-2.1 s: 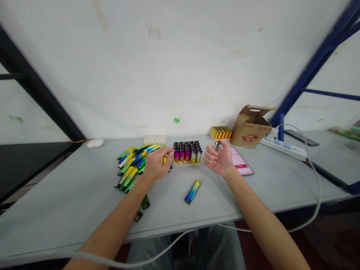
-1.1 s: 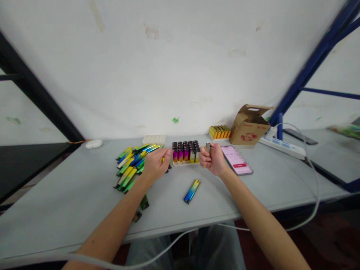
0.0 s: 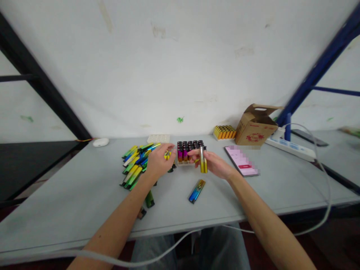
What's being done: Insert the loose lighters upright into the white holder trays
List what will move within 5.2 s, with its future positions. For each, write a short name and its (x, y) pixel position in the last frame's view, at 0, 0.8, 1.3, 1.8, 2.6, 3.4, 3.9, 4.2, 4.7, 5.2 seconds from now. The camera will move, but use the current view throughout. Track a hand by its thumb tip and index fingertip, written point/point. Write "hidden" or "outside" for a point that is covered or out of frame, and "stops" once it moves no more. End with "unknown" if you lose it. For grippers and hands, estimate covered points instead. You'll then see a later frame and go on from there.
silver and yellow lighter: (203, 160) (193, 158) (192, 157) stops
silver and yellow lighter: hidden hidden hidden hidden hidden (180, 154) (213, 144) (215, 143) (216, 143) (215, 133)
left hand: (174, 150)/(175, 148) (172, 151)/(174, 144) (170, 150)/(174, 145) (170, 150)/(174, 145) (176, 166)/(173, 149) (186, 169)/(176, 137) (177, 154)/(179, 139) (172, 149)/(177, 142) (170, 148)/(174, 142) (170, 148)/(176, 146)
right hand: (203, 152)/(192, 158) (192, 158)/(195, 151) (190, 156)/(193, 153) (191, 156)/(193, 153) (203, 148)/(200, 146) (197, 157)/(194, 148) (212, 145)/(206, 145) (214, 139)/(212, 139) (218, 135)/(211, 137) (220, 120)/(212, 131)

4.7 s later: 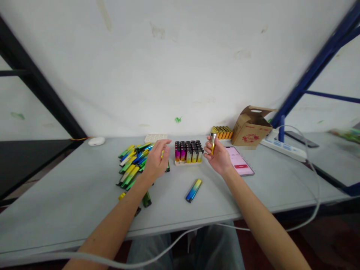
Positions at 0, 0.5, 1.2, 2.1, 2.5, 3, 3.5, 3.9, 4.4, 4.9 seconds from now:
silver and yellow lighter: (213, 143) (212, 134) (213, 144) (210, 146) (210, 145) (201, 145) (186, 155) stops
left hand: (167, 147)/(172, 142) (168, 148)/(174, 146) (168, 148)/(173, 149) stops
right hand: (215, 136)/(209, 138) (217, 121)/(209, 132) (214, 130)/(216, 148) (207, 138)/(211, 150) (213, 133)/(207, 147) (201, 143)/(195, 142) (186, 156)/(185, 150) (182, 160)/(181, 157) (184, 157)/(182, 154) (186, 156)/(184, 149)

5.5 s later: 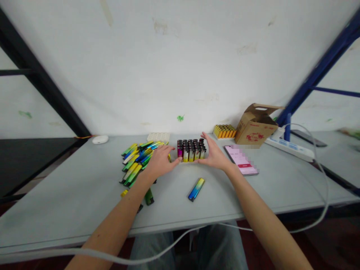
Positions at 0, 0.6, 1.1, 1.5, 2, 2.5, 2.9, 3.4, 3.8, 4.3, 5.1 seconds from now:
silver and yellow lighter: hidden hidden (165, 161) (165, 161) (165, 161) (165, 165) (166, 161) (172, 150) (178, 161) (186, 144) (182, 161)
left hand: (180, 157)/(175, 150) (178, 161)/(174, 150) (173, 168)/(171, 154) (171, 171)/(173, 154) (166, 151)/(166, 144) (169, 162)/(164, 163) (168, 163)/(166, 164) (177, 149)/(176, 151) (186, 157)/(182, 146) (179, 146)/(180, 144) (185, 155)/(184, 157)
right hand: (194, 162)/(202, 132) (195, 165)/(195, 145) (194, 159)/(196, 142) (195, 159)/(196, 142) (195, 159)/(196, 143) (195, 158)/(197, 144) (195, 158)/(198, 141) (200, 147)/(200, 136) (189, 157)/(182, 154) (192, 151)/(190, 150) (180, 169)/(178, 170)

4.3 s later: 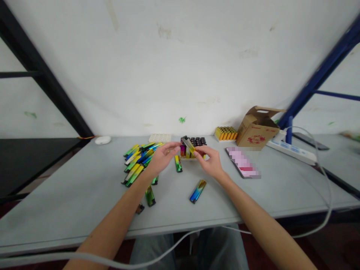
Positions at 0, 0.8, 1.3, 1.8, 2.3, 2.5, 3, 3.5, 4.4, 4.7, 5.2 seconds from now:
silver and yellow lighter: (188, 146) (185, 163) (197, 154) (204, 153) (208, 151) (211, 152) (211, 151) (208, 152) (200, 156) (198, 157) (194, 161)
left hand: (181, 148)/(182, 145) (187, 156)/(186, 159) (179, 144)/(182, 144) (174, 142)/(180, 148) (170, 140)/(177, 148) stops
right hand: (194, 152)/(192, 152) (182, 170)/(180, 171) (195, 153)/(195, 157) (202, 148)/(206, 158) (208, 140)/(204, 154) (212, 138)/(214, 157) (212, 143)/(213, 156) (207, 144)/(209, 155) (199, 153)/(195, 156) (198, 151)/(186, 155) (192, 160)/(187, 148)

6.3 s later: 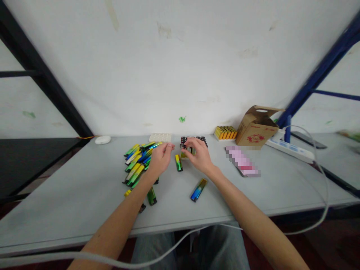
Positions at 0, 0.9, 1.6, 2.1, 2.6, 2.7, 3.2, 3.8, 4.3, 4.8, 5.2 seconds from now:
white holder tray of lighters: (193, 148) (193, 148) (193, 148) (193, 148) (193, 148) (193, 148) (193, 148) (192, 147) (195, 148) (203, 147) (203, 147)
silver and yellow lighter: (194, 150) (194, 150) (194, 150) (194, 150) (194, 150) (194, 150) (194, 151) (192, 149) (195, 150) (203, 150) (203, 150)
silver and yellow lighter: (189, 150) (189, 150) (189, 150) (189, 150) (189, 150) (189, 150) (189, 151) (187, 149) (189, 150) (198, 150) (198, 150)
silver and yellow lighter: (184, 151) (184, 151) (183, 152) (183, 151) (183, 150) (183, 150) (184, 150) (182, 149) (184, 150) (193, 150) (193, 150)
left hand: (171, 143)/(175, 148) (174, 146)/(176, 151) (180, 154)/(182, 154) (180, 153)/(181, 151) (180, 157)/(180, 155) (180, 158)/(181, 156) (181, 160)/(182, 158) (179, 160)/(181, 158) (180, 160)/(182, 158) (179, 158)/(180, 156) (179, 155)/(180, 150)
right hand: (182, 150)/(183, 146) (186, 148)/(185, 145) (184, 149)/(182, 148) (186, 149)/(184, 147) (200, 144)/(207, 131) (198, 151)/(206, 134) (199, 158)/(201, 140) (196, 157)/(198, 142) (199, 160)/(200, 144) (207, 159)/(207, 144) (205, 159)/(205, 145)

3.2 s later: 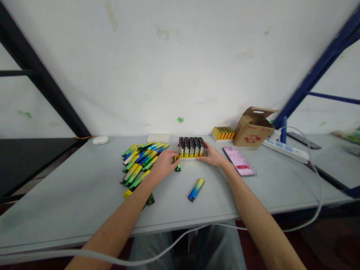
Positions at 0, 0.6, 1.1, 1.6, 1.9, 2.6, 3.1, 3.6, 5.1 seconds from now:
white holder tray of lighters: (191, 149) (190, 147) (193, 148) (201, 148) (201, 148) (200, 144) (197, 140) (192, 137) (191, 135)
silver and yellow lighter: (192, 151) (190, 150) (193, 150) (201, 150) (201, 150) (199, 147) (197, 142) (192, 138) (191, 136)
silver and yellow lighter: (187, 151) (185, 150) (187, 151) (196, 150) (196, 150) (194, 147) (192, 142) (188, 138) (187, 136)
silver and yellow lighter: (182, 151) (180, 150) (182, 151) (191, 150) (191, 150) (190, 147) (188, 141) (183, 138) (182, 136)
silver and yellow lighter: hidden hidden hidden (183, 145) (183, 145) (179, 148) (179, 152) stops
left hand: (179, 160)/(180, 158) (177, 160)/(179, 158) (178, 160)/(180, 158) (177, 158)/(178, 156) (177, 155)/(178, 150) (180, 157)/(178, 153) (177, 164)/(176, 159) (178, 164)/(178, 157) (178, 163)/(178, 156)
right hand: (197, 158)/(199, 141) (194, 158)/(196, 142) (197, 160)/(198, 145) (205, 159)/(205, 144) (203, 159)/(203, 145) (199, 156)/(204, 143) (197, 151)/(203, 141) (193, 146)/(198, 140) (195, 144)/(200, 139)

